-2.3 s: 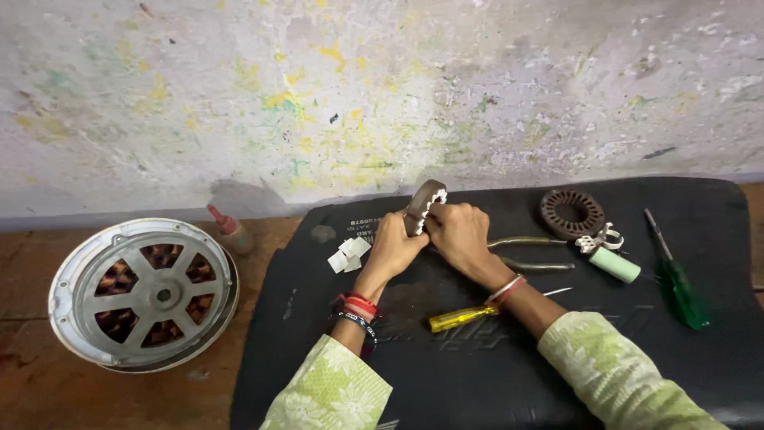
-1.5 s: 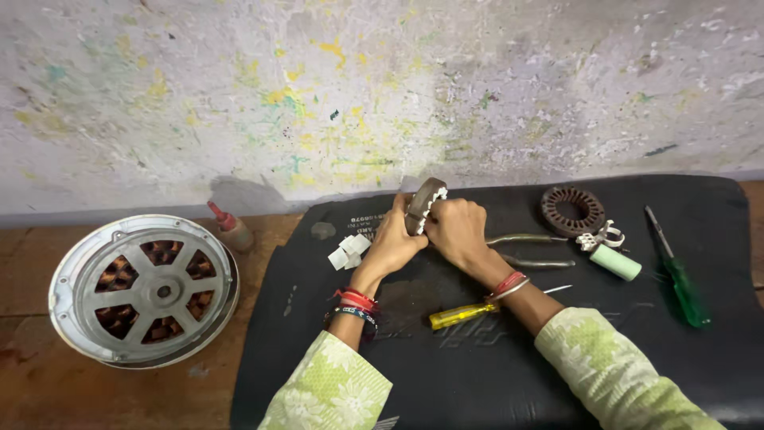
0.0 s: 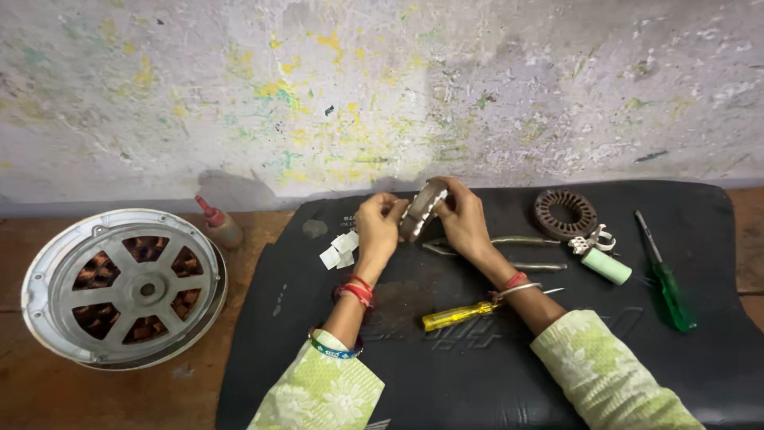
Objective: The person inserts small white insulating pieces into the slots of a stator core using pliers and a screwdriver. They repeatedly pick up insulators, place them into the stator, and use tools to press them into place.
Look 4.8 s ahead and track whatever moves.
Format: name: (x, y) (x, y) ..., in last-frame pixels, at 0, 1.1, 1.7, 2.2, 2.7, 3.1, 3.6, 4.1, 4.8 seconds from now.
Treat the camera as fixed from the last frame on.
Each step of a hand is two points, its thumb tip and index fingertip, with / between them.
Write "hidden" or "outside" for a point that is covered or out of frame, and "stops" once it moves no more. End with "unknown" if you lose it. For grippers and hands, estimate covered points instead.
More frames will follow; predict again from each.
stator core with white slot liners: (423, 209) (419, 188) stops
left hand: (406, 201)/(404, 203) (406, 195)/(401, 193) (428, 204)/(427, 194) (430, 205)/(425, 192) (421, 195)/(431, 216) (422, 194)/(426, 203) (416, 194)/(422, 213) (430, 205)/(430, 191) (431, 206)/(435, 200)
right hand: (435, 203)/(434, 180) (455, 189)/(461, 176) (437, 199)/(434, 196) (443, 199)/(436, 196) (442, 201)/(440, 203) (435, 201)/(437, 201) (432, 211)/(427, 200) (440, 202)/(439, 194) (444, 200)/(439, 186)

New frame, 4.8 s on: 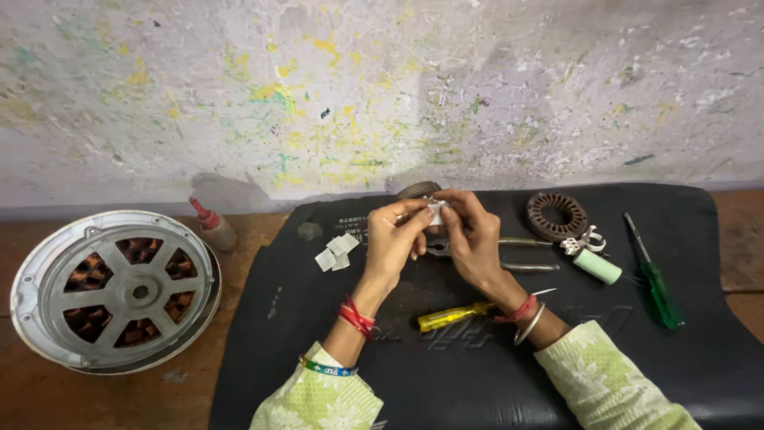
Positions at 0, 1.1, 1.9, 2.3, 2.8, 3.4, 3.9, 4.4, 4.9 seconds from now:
white insulating paper piece: (436, 213) (420, 220) (425, 212) (427, 213) (427, 209) (430, 212) (413, 222) (337, 242) hidden
left hand: (430, 213)/(434, 207) (415, 215)/(419, 211) (422, 217)/(429, 205) (423, 212)/(427, 208) (424, 209)/(429, 207) (425, 210)/(431, 207) (412, 221)/(416, 211) (335, 243)/(325, 237) (363, 222)/(353, 193)
right hand: (444, 207)/(439, 193) (418, 234)/(424, 203) (433, 216)/(435, 207) (433, 214)/(434, 207) (434, 215)/(430, 219) (436, 214)/(430, 218) (415, 236)/(416, 214) (444, 203)/(444, 196) (456, 216)/(465, 206)

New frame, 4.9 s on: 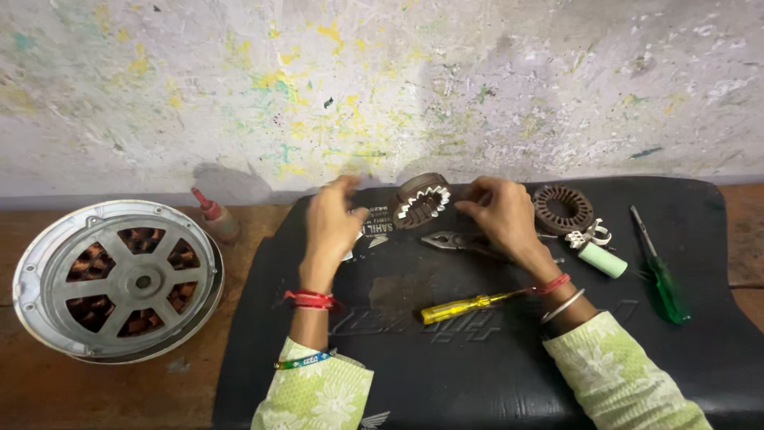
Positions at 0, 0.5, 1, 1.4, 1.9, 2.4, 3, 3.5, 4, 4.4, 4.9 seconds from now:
stator core with white slot liners: (421, 201) (417, 196) (422, 195) (421, 196) (413, 197) (415, 200) (409, 197) (402, 198) stops
metal pliers: (475, 245) (475, 245) (475, 245) (475, 245) (475, 245) (476, 245) (476, 246) (479, 220) stops
left hand: (367, 211)/(357, 181) (417, 213)/(406, 188) (419, 212)/(414, 197) (417, 211)/(413, 196) (426, 211)/(412, 193) (423, 219)/(412, 191) (418, 212)/(412, 191) (410, 210)/(406, 198) stops
right hand: (461, 206)/(470, 197) (442, 217)/(446, 210) (435, 217)/(440, 209) (431, 216)/(438, 213) (446, 246)/(458, 216) (499, 263)/(481, 224) (491, 257)/(492, 231) (498, 236)/(501, 208) (500, 232)/(502, 210) (501, 234)/(502, 212) (498, 223)/(499, 214)

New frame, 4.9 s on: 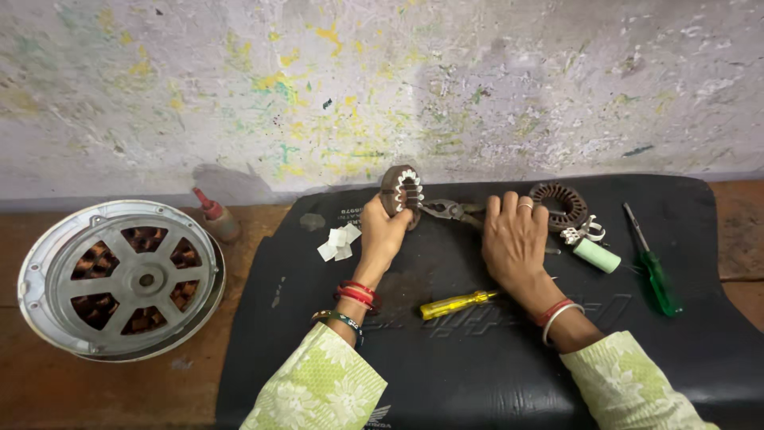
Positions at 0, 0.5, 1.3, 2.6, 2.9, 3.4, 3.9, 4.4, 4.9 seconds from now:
stator core with white slot liners: (402, 195) (405, 195) (417, 199) (421, 199) (420, 198) (419, 199) (419, 200) (423, 201) (428, 200)
metal pliers: (477, 214) (478, 221) (475, 218) (471, 242) stops
left hand: (409, 209)/(407, 201) (417, 215)/(407, 199) (415, 220)/(409, 191) (416, 220)/(411, 190) (413, 220)/(411, 189) (414, 220)/(414, 192) (412, 221)/(415, 191) (416, 228)/(419, 190) (414, 229)/(422, 190)
right hand: (495, 219)/(496, 211) (488, 239)/(494, 219) (484, 236)/(489, 217) (428, 211)/(429, 176) (428, 214)/(431, 175) (425, 213)/(432, 176) (421, 211)/(432, 181) (432, 206)/(436, 182) (431, 207)/(436, 185)

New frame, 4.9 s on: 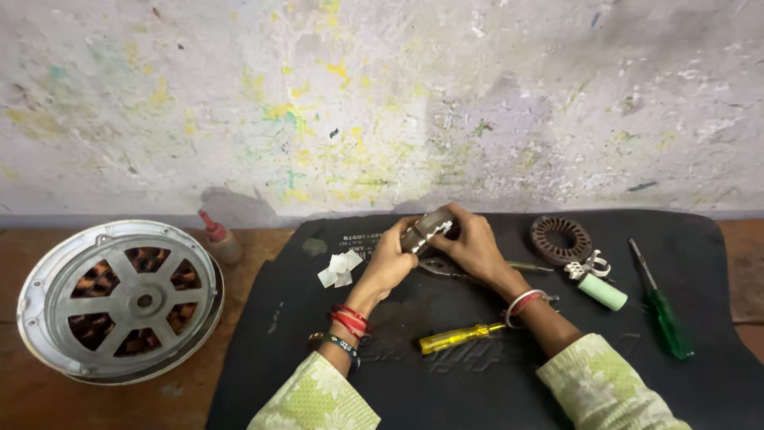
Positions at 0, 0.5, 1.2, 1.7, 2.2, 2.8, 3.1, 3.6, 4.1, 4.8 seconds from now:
white insulating paper piece: hidden hidden hidden hidden (385, 216) (402, 221) (416, 232) (421, 236) stops
left hand: (414, 259)/(423, 221) (418, 257)/(420, 226) (400, 239)/(414, 224) (411, 238)/(408, 229) (383, 220)/(375, 216) (401, 223)/(393, 216) (416, 234)/(407, 223) (419, 238)/(415, 227) (419, 239)/(416, 227) (413, 238)/(413, 228)
right hand: (432, 238)/(437, 216) (437, 236)/(442, 221) (440, 235)/(436, 218) (441, 235)/(439, 215) (440, 233)/(444, 218) (448, 237)/(445, 208) (451, 240)/(447, 209) (453, 235)/(449, 204) (454, 234)/(450, 201) (428, 256)/(420, 249)

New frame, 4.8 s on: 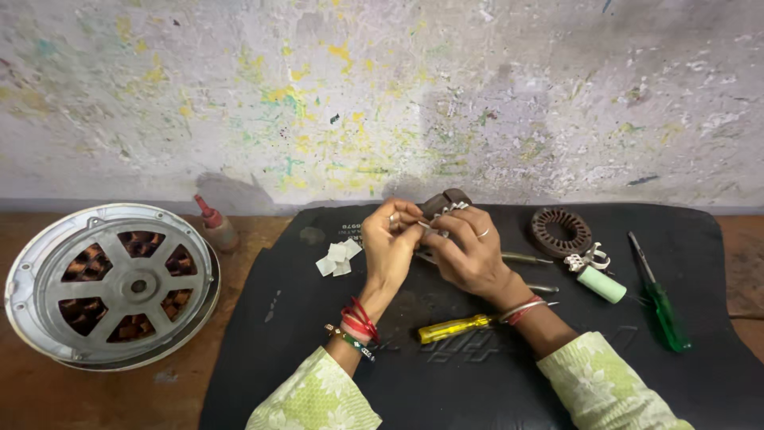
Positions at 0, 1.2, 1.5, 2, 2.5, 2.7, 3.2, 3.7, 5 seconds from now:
metal pliers: (504, 266) (504, 266) (504, 266) (504, 266) (504, 266) (504, 266) (504, 266) (464, 265) (487, 285)
yellow screwdriver: (469, 324) (469, 324) (469, 324) (469, 324) (469, 324) (469, 324) (469, 324) (469, 324) (570, 225)
white insulating paper piece: (426, 226) (437, 220) (428, 219) (436, 217) (429, 217) (431, 221) (429, 265) (431, 268) (434, 274)
left hand: (419, 224)/(419, 214) (433, 220)/(437, 214) (425, 217)/(422, 219) (429, 218)/(433, 211) (419, 216)/(420, 213) (420, 219)/(423, 215) (424, 263)/(426, 257) (433, 265)/(429, 259) (434, 277)/(430, 269)
right hand: (435, 242)/(429, 235) (449, 213)/(443, 210) (443, 218)/(430, 209) (447, 212)/(439, 207) (450, 213)/(434, 212) (442, 215)/(438, 222) (470, 243)/(468, 235) (470, 287)/(468, 258) (565, 220)/(538, 230)

